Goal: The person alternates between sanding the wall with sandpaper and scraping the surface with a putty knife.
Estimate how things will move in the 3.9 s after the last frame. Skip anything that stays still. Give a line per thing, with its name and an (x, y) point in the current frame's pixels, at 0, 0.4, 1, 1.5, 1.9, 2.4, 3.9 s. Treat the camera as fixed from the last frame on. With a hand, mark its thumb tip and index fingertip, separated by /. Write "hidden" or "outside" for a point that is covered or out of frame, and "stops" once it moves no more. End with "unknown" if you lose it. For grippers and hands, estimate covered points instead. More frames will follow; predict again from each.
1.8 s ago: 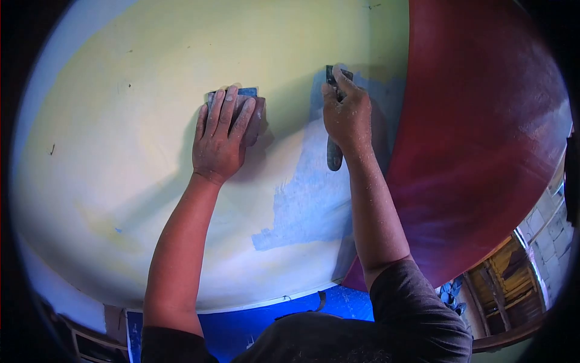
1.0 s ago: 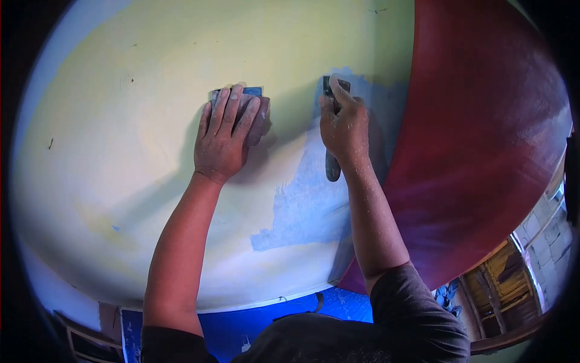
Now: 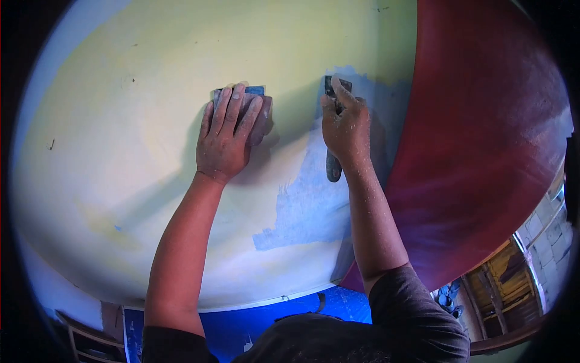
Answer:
brown sandpaper with blue backing plate: (246, 110) (246, 110) (246, 110) (245, 110) (245, 111) (314, 59) (266, 155)
metal putty knife: (336, 108) (338, 105) (341, 108) (343, 99) (339, 103) (346, 198) (321, 165)
left hand: (243, 127)/(259, 99) (244, 128)/(259, 100) (245, 127)/(259, 99) (244, 128)/(258, 101) (245, 129)/(258, 100) (312, 79)/(329, 53) (269, 169)/(277, 145)
right hand: (330, 96)/(337, 78) (331, 97)/(337, 78) (335, 95)/(343, 76) (335, 91)/(343, 74) (328, 98)/(337, 79) (333, 200)/(349, 176) (309, 168)/(321, 144)

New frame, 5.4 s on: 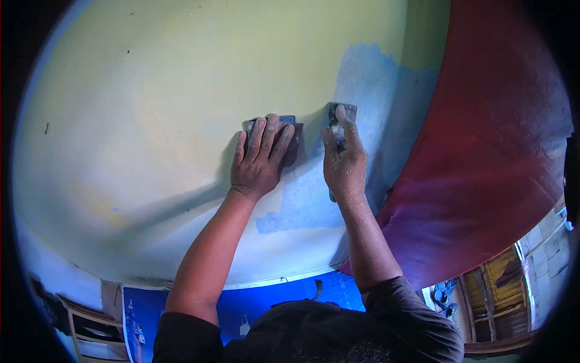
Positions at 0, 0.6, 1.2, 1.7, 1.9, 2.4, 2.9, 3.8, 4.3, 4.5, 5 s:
metal putty knife: (339, 134) (340, 130) (343, 126) (343, 123) (343, 123) (345, 114) (347, 119) (350, 102) (351, 87) (351, 91) (353, 84)
right hand: (329, 131)/(340, 110) (329, 128)/(339, 107) (330, 123)/(343, 100) (332, 119)/(343, 96) (331, 118)/(343, 96) (334, 110)/(345, 89) (335, 111)/(347, 90) (337, 95)/(351, 73) (340, 79)/(354, 58) (340, 82)/(353, 60) (343, 76)/(357, 53)

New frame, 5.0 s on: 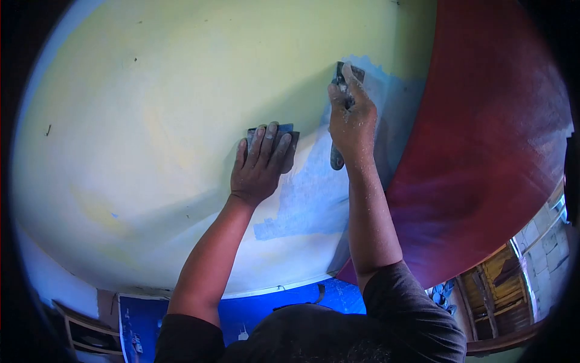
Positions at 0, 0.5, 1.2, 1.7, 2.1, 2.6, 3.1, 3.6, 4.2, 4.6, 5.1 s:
metal putty knife: (345, 97) (347, 95) (348, 92) (347, 95) (348, 93) (351, 91) (352, 95) (352, 90) (348, 107) (347, 123) (348, 203)
right hand: (336, 90)/(349, 68) (338, 88)/(350, 67) (338, 85)/(348, 65) (337, 85)/(349, 65) (339, 84)/(351, 61) (339, 81)/(353, 62) (340, 85)/(351, 66) (341, 81)/(352, 61) (338, 100)/(349, 76) (335, 120)/(349, 97) (335, 207)/(358, 186)

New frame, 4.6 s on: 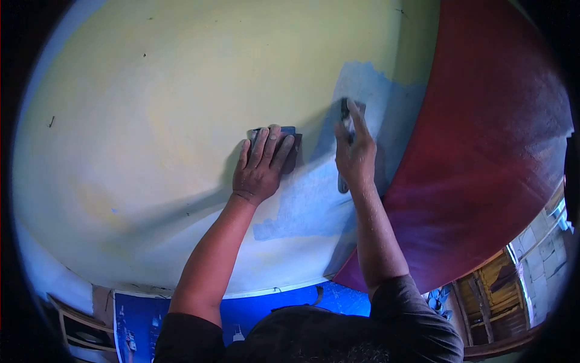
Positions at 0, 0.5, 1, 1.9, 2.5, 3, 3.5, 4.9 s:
brown sandpaper with blue backing plate: (277, 146) (277, 147) (333, 79) (363, 90) (277, 165) (249, 107) stops
metal putty knife: (350, 128) (348, 206) (357, 222) (356, 226) (350, 209) (325, 178) (326, 170) (323, 171)
left hand: (277, 159)/(288, 137) (279, 161)/(290, 137) (334, 99)/(349, 71) (360, 110)/(377, 89) (273, 174)/(289, 154) (250, 122)/(263, 92) stops
right hand: (338, 124)/(352, 104) (335, 209)/(358, 189) (347, 226)/(366, 205) (346, 234)/(364, 210) (342, 213)/(352, 190) (314, 181)/(323, 160) (314, 172)/(323, 153) (312, 173)/(320, 153)

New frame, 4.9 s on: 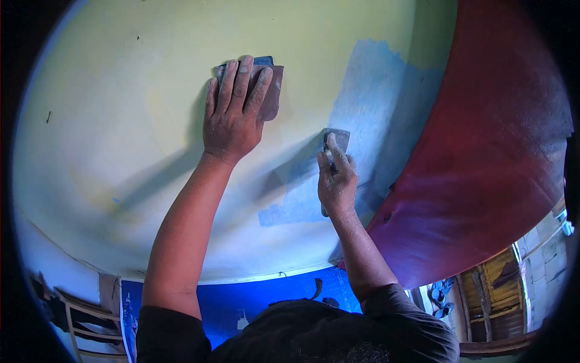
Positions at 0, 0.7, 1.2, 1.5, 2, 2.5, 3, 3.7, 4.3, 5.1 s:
metal putty knife: (333, 157) (334, 152) (332, 157) (336, 144) (335, 148) (338, 138) (339, 134) (338, 138) (342, 128) (348, 118)
right hand: (321, 159)/(330, 137) (323, 153)/(332, 131) (322, 154)/(330, 133) (324, 147)/(335, 126) (325, 145)/(335, 123) (326, 137)/(337, 115) (328, 133)/(338, 111) (327, 137)/(337, 114) (331, 127)/(341, 105) (337, 114)/(348, 92)

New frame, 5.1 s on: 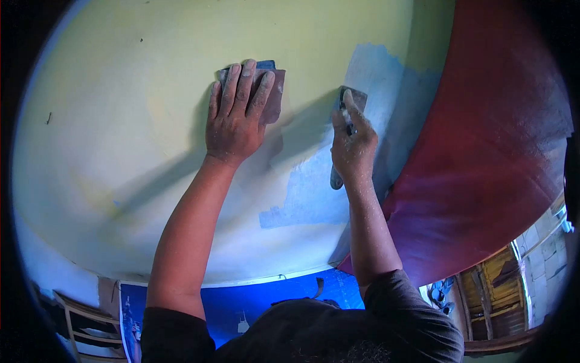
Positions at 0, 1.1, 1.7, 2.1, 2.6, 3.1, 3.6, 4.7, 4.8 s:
metal putty knife: (348, 121) (349, 111) (349, 119) (350, 114) (356, 94) (356, 98) (358, 93) (361, 92) (365, 82)
right hand: (337, 117)/(347, 95) (339, 107)/(349, 85) (338, 113)/(348, 91) (341, 106)/(351, 83) (347, 89)/(356, 68) (348, 90)/(355, 69) (347, 85)/(357, 66) (352, 86)/(360, 64) (353, 79)/(363, 58)

